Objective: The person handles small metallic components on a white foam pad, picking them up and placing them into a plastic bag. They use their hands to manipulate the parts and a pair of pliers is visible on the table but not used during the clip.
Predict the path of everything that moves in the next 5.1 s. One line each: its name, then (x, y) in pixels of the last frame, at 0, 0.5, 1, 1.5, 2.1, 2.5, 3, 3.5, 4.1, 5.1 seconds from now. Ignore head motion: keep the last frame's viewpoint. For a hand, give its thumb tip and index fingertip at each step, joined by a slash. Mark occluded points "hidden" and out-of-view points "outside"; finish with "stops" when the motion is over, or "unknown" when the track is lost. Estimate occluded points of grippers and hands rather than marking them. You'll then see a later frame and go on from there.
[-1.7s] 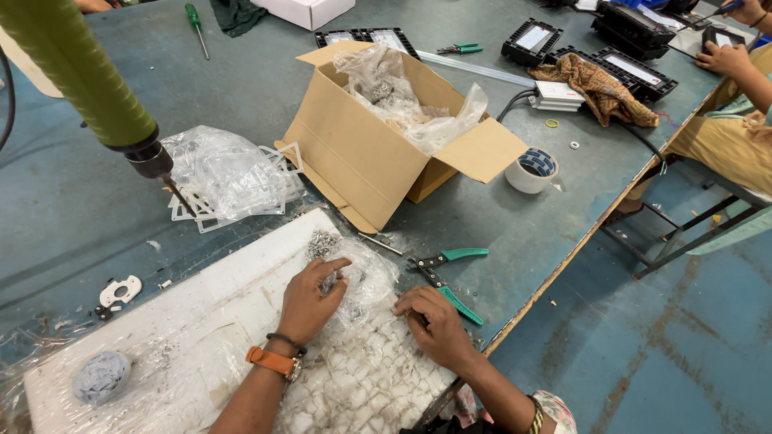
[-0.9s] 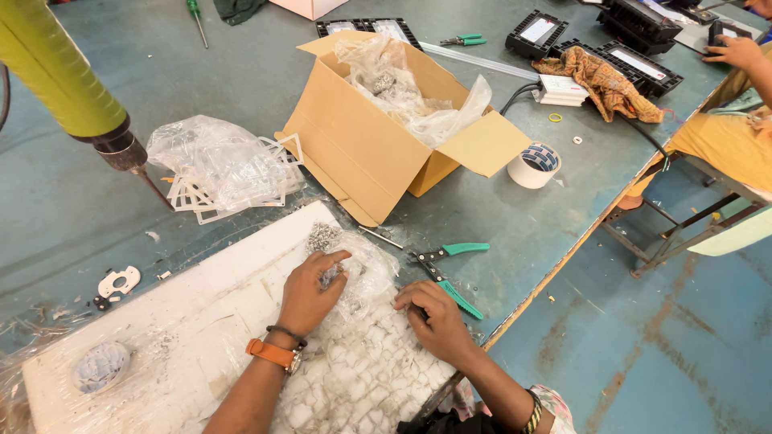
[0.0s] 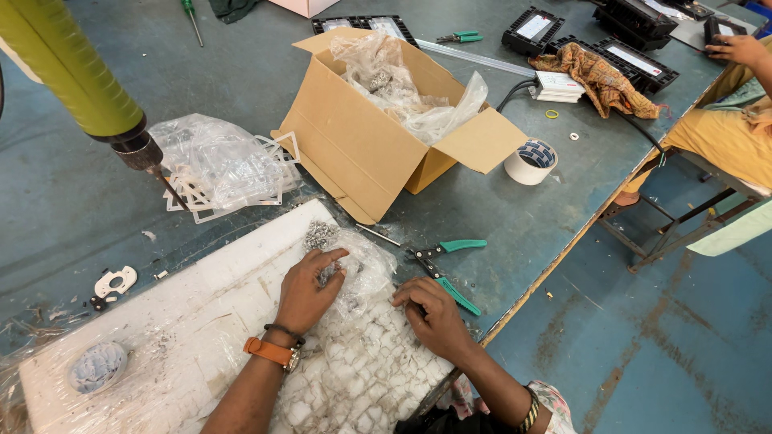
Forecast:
clear plastic bag of screws: (355, 266) (355, 266) (355, 266) (355, 266) (355, 266) (355, 266) (355, 266) (339, 276) (396, 127) (445, 256)
left hand: (342, 274)/(344, 254) (343, 272)/(345, 252) (344, 274)/(344, 252) (343, 274)/(344, 254) (343, 273)/(343, 253) (343, 274)/(343, 252) (342, 273)/(343, 252) (334, 262)/(334, 255) (303, 251)/(275, 218) (408, 298)/(408, 266)
right hand: (410, 308)/(399, 304) (409, 307)/(400, 305) (410, 306)/(401, 304) (408, 306)/(400, 305) (408, 307)/(401, 305) (408, 306)/(400, 304) (407, 307)/(400, 306) (337, 324)/(346, 244) (421, 132)/(416, 116) (455, 291)/(465, 261)

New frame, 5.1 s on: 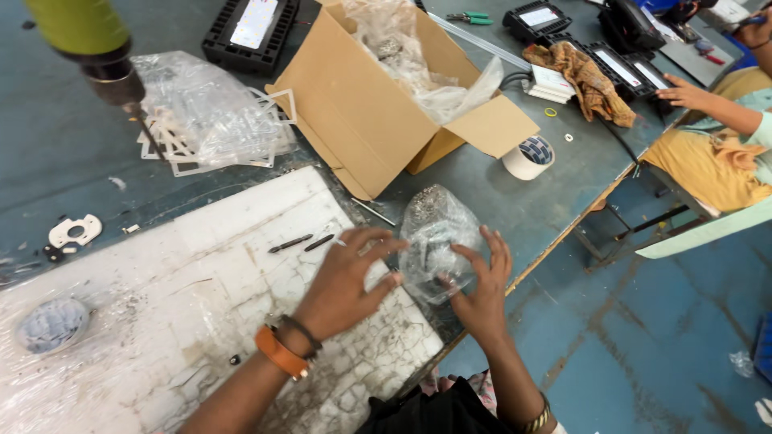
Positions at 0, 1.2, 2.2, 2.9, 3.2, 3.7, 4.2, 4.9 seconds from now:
clear plastic bag of screws: (437, 241) (464, 231) (449, 203) (450, 205) (449, 200) (443, 226) (420, 221) (420, 221)
left hand: (401, 278)/(403, 246) (414, 240)/(436, 196) (423, 253)/(440, 204) (414, 254)/(433, 204) (414, 243)/(428, 192) (405, 255)/(419, 201) (278, 253)/(286, 224) (256, 277)/(269, 265)
right hand: (441, 277)/(456, 248) (452, 264)/(431, 233) (421, 201)/(416, 187) (422, 208)/(420, 200) (427, 214)/(431, 210) (431, 239)/(425, 232) (322, 313)/(317, 304) (305, 306)/(297, 300)

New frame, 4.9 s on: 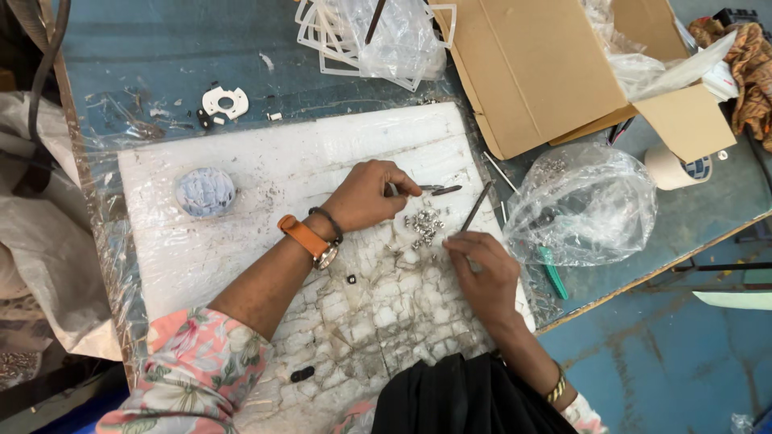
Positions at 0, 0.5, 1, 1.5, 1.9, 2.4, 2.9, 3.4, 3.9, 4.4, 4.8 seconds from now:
small metal nut: hidden hidden hidden hidden (462, 220) (452, 212) (442, 206) (441, 209) (441, 209) (464, 223) (470, 239)
left hand: (403, 201)/(416, 193) (403, 211)/(415, 206) (405, 213)/(411, 212) (407, 207)/(416, 204) (454, 219)/(459, 215) (441, 209)/(444, 205) (435, 207)/(439, 203) (434, 209)/(436, 207) (434, 210)/(435, 207) (454, 216)/(460, 216) (463, 234)/(466, 234)
right hand: (451, 246)/(449, 240) (461, 239)/(461, 232) (445, 217)/(445, 211) (436, 226)/(435, 217) (462, 222)/(471, 216) (493, 230)/(494, 230) (658, 220)/(646, 219) (545, 169)/(546, 171) (552, 182)/(552, 170) (540, 261)/(549, 252) (476, 247)/(496, 229)

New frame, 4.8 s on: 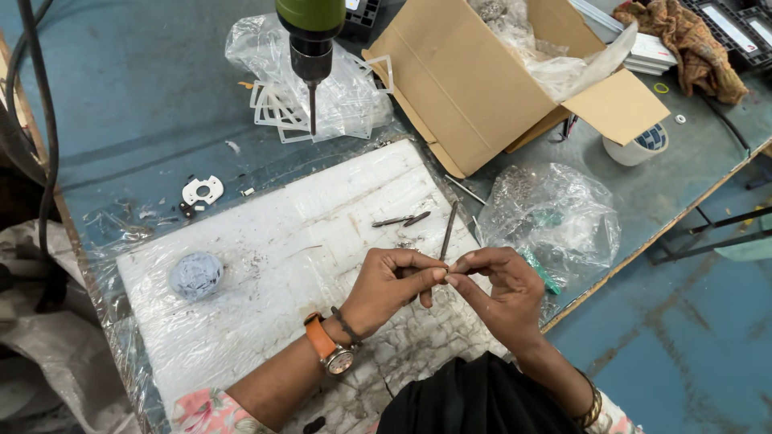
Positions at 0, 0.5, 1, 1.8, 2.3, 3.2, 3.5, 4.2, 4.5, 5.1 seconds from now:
left hand: (439, 271)/(444, 269) (431, 267)/(437, 265) (432, 274)/(438, 273) (431, 275)/(441, 272) (436, 280)/(446, 285) (429, 269)/(434, 273) (431, 267)/(435, 270) (435, 274)/(438, 282) (429, 269)/(421, 270) (390, 245)/(396, 234)
right hand: (454, 281)/(467, 260) (448, 275)/(457, 257) (440, 279)/(449, 262) (440, 283)/(450, 266) (446, 287)/(452, 269) (438, 278)/(438, 271) (439, 279)/(437, 271) (442, 283)/(442, 277) (436, 282)/(431, 275) (445, 309)/(444, 299)

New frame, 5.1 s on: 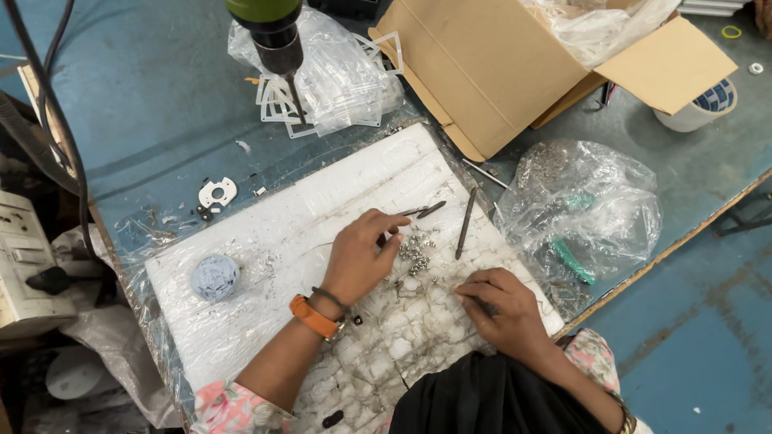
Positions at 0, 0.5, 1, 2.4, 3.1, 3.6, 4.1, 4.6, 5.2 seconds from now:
clear plastic bag of screws: (579, 207) (579, 207) (584, 192) (569, 168) (575, 160) (605, 134) (565, 181) (485, 190) (485, 190)
handful of small metal screws: hidden hidden hidden hidden hidden hidden (545, 165) (417, 225) (395, 231)
left hand: (401, 237)/(408, 224) (426, 224)/(421, 225) (431, 222)/(434, 214) (527, 187)/(528, 182) (517, 137)/(525, 143) (585, 212)/(581, 205) (487, 166)/(486, 159) (373, 196)/(377, 205) (377, 207)/(380, 214)
right hand: (462, 300)/(461, 290) (529, 280)/(524, 276) (552, 217)/(577, 185) (533, 181)/(529, 159) (531, 131)/(523, 128) (542, 139)/(531, 135) (568, 139)/(554, 130) (414, 201)/(407, 217) (403, 229)/(396, 220)

